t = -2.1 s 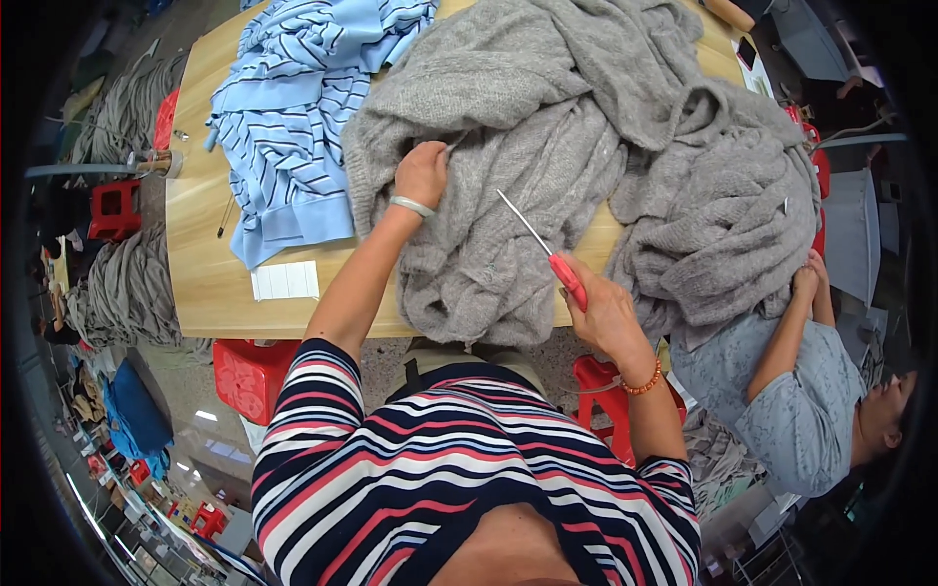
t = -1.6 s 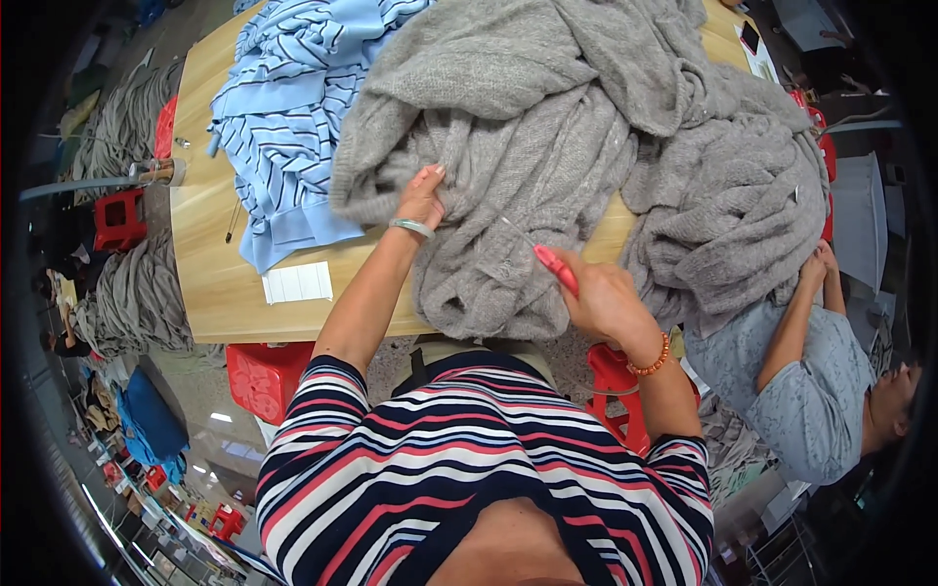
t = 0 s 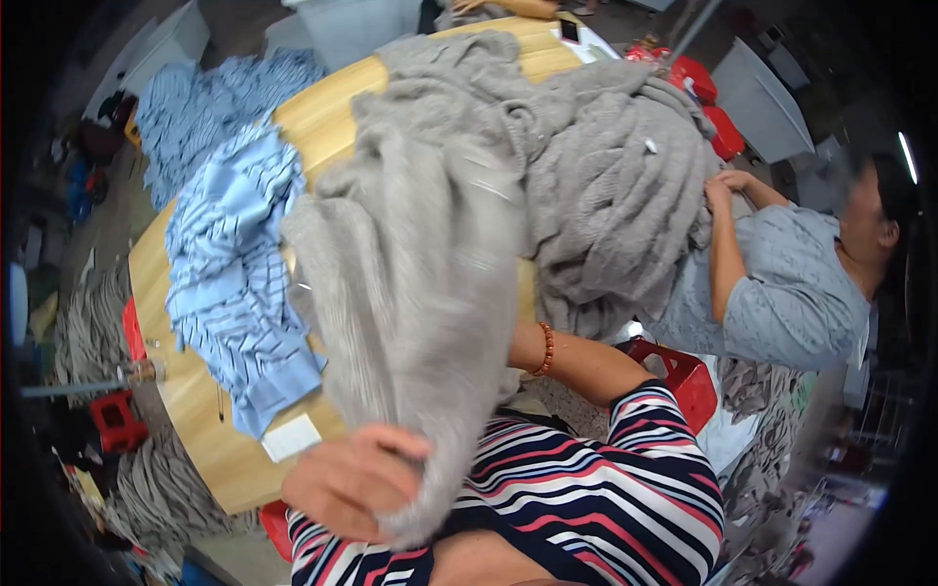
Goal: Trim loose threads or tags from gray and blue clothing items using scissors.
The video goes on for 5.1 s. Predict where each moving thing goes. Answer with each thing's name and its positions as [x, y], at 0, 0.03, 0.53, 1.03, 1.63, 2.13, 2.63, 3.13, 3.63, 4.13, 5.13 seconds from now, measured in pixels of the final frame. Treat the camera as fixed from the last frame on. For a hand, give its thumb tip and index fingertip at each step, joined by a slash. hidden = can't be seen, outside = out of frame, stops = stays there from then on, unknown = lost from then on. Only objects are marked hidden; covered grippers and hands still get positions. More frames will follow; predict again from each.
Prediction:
red-handled scissors: hidden hidden hidden [635, 150] [516, 330] [507, 333] [530, 287] [541, 268] [533, 261] [541, 259] [514, 306]
gray knit cardigan: [425, 322] [449, 306] [685, 144] [622, 198] stops
gray knit cardigan: hidden hidden [453, 238] [404, 284] [408, 273] [406, 271] [397, 270] [393, 267] [394, 261] [397, 262] [405, 290]
left hand: [361, 530]/[362, 525] [367, 533]/[368, 529] [604, 292]/[609, 269] [450, 317]/[433, 287] [430, 296]/[433, 286] [430, 288]/[434, 281] [447, 252]/[441, 253] [466, 226]/[457, 224] [463, 229]/[462, 230] [462, 227]/[463, 231] [423, 346]/[414, 337]
right hand: [444, 329]/[432, 310] [461, 313]/[450, 292] [757, 117]/[759, 109] [629, 171]/[632, 154] [528, 352]/[511, 326] [529, 341]/[512, 317] [541, 304]/[530, 279] [553, 285]/[544, 259] [546, 272]/[536, 252] [552, 280]/[544, 258] [526, 323]/[515, 303]

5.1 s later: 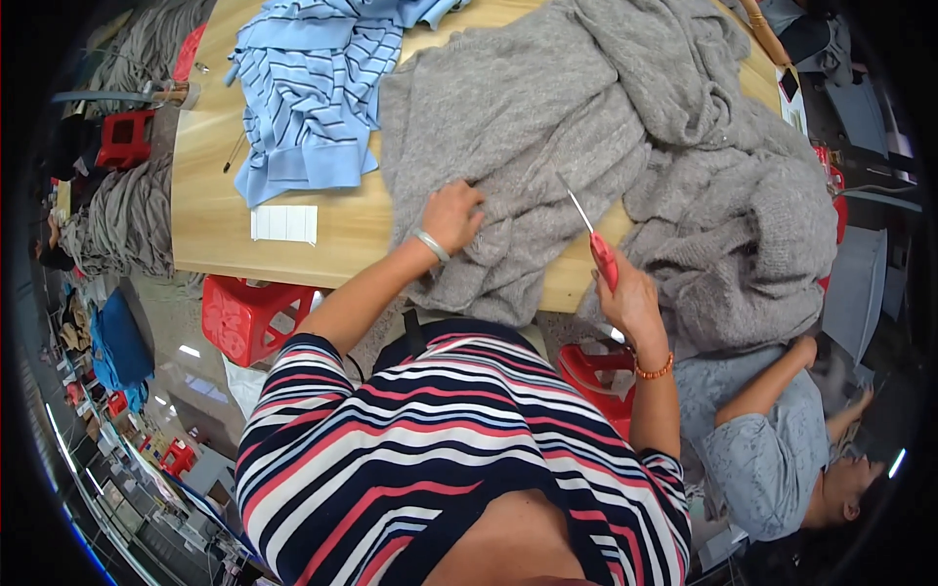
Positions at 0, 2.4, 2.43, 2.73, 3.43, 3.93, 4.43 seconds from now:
red-handled scissors: [601, 251] [445, 131] [456, 134] [533, 200] [511, 169] [539, 204] [534, 208]
gray knit cardigan: [506, 154] [417, 108] [415, 104] [457, 113] [479, 126] [470, 121] [467, 119]
left hand: [484, 217]/[481, 202] [359, 84]/[321, 87] [349, 71]/[310, 75] [416, 84]/[418, 77] [443, 99]/[434, 100] [475, 143]/[460, 105] [462, 99]/[448, 61]
right hand: [600, 274]/[603, 248] [435, 171]/[446, 146] [442, 176]/[452, 155] [513, 225]/[519, 224] [510, 192]/[524, 184] [541, 224]/[550, 210] [542, 227]/[545, 212]

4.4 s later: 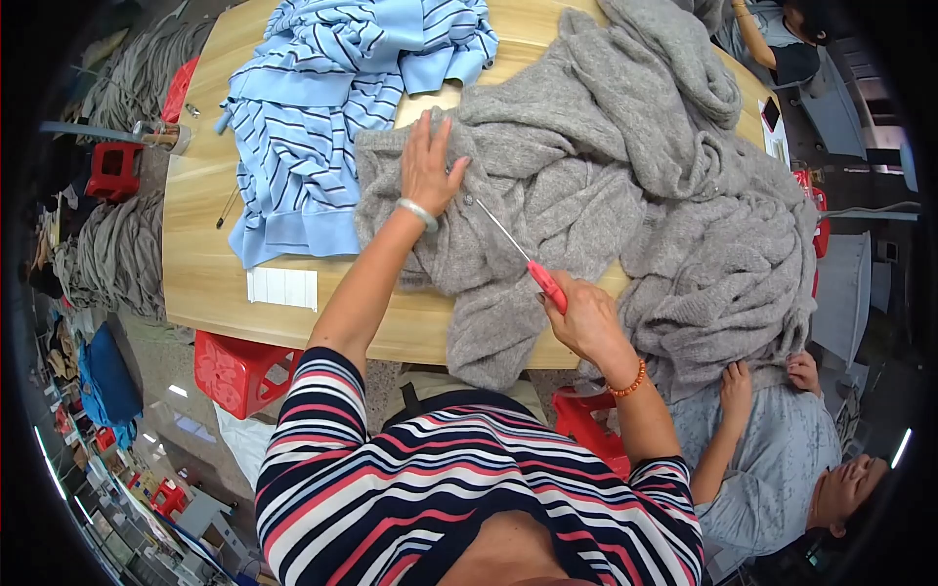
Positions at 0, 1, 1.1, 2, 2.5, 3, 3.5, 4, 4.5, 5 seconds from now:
red-handled scissors: [541, 278] [515, 243] [519, 251] [549, 298] [492, 299] [448, 260] [906, 355] [756, 347] [646, 331] [609, 314]
gray knit cardigan: [469, 183] [473, 201] [472, 201] [473, 181] [389, 145] [195, 255] [831, 177] [719, 281] stops
gray knit cardigan: [550, 246] [550, 246] [550, 246] [550, 246] [550, 246] [550, 246] [550, 246] [550, 246] [520, 164] [487, 175]
left hand: [464, 161]/[450, 122] [442, 153]/[442, 146] [439, 160]/[439, 152] [434, 155]/[419, 122] [236, 252]/[311, 120] outside/[725, 565] [884, 277]/[902, 207] [718, 270]/[727, 252] [494, 228]/[508, 179] [401, 282]/[397, 240]
right hand: [549, 298]/[551, 281] [530, 259]/[540, 252] unknown

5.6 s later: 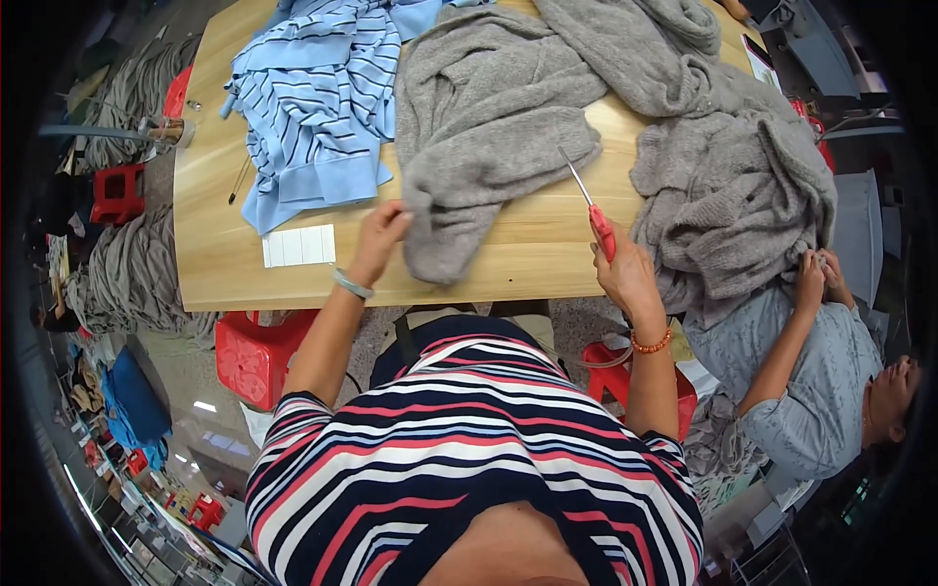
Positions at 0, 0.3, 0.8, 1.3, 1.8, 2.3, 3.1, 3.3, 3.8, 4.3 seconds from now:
red-handled scissors: [599, 224] [623, 217] [593, 184] [632, 254] [581, 289] [570, 293] [590, 265] [584, 269] [594, 252] [598, 242]
gray knit cardigan: [484, 125] [498, 146] [498, 142] [494, 145] [494, 140] [485, 153] [493, 140] [495, 143] [498, 138] [483, 147]
left hand: [414, 215]/[420, 207] [527, 307]/[531, 295] [474, 234]/[476, 201] [534, 235]/[531, 207] [517, 203]/[514, 210] [472, 247]/[469, 247] [522, 196]/[519, 178] [521, 197]/[517, 198] [517, 194]/[518, 197] [393, 166]/[382, 160]
right hand: [597, 246]/[601, 219] [615, 242]/[621, 215] [594, 206]/[597, 187] [636, 272]/[636, 247] [590, 312]/[591, 287] [582, 314]/[579, 288] [598, 288]/[598, 259] [599, 286]/[598, 261] [599, 279]/[597, 254] [606, 263]/[603, 235]

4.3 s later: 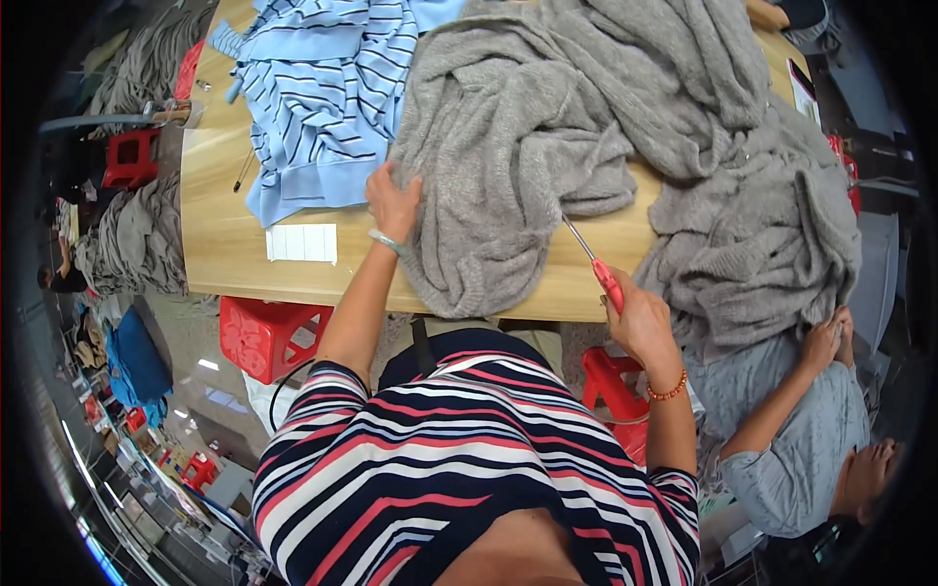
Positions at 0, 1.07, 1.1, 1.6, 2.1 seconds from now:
red-handled scissors: [604, 277] [637, 257] [638, 258] [655, 267] [646, 287]
gray knit cardigan: [495, 161] [510, 148] [509, 146] [530, 148] [519, 143]
left hand: [400, 170]/[388, 162] [443, 121]/[439, 122] [438, 123]/[433, 124] [567, 157]/[572, 136] [505, 299]/[524, 273]
right hand: [609, 300]/[611, 270] [637, 280]/[642, 256] [637, 280]/[642, 256] [652, 288]/[657, 265] [646, 308]/[652, 284]

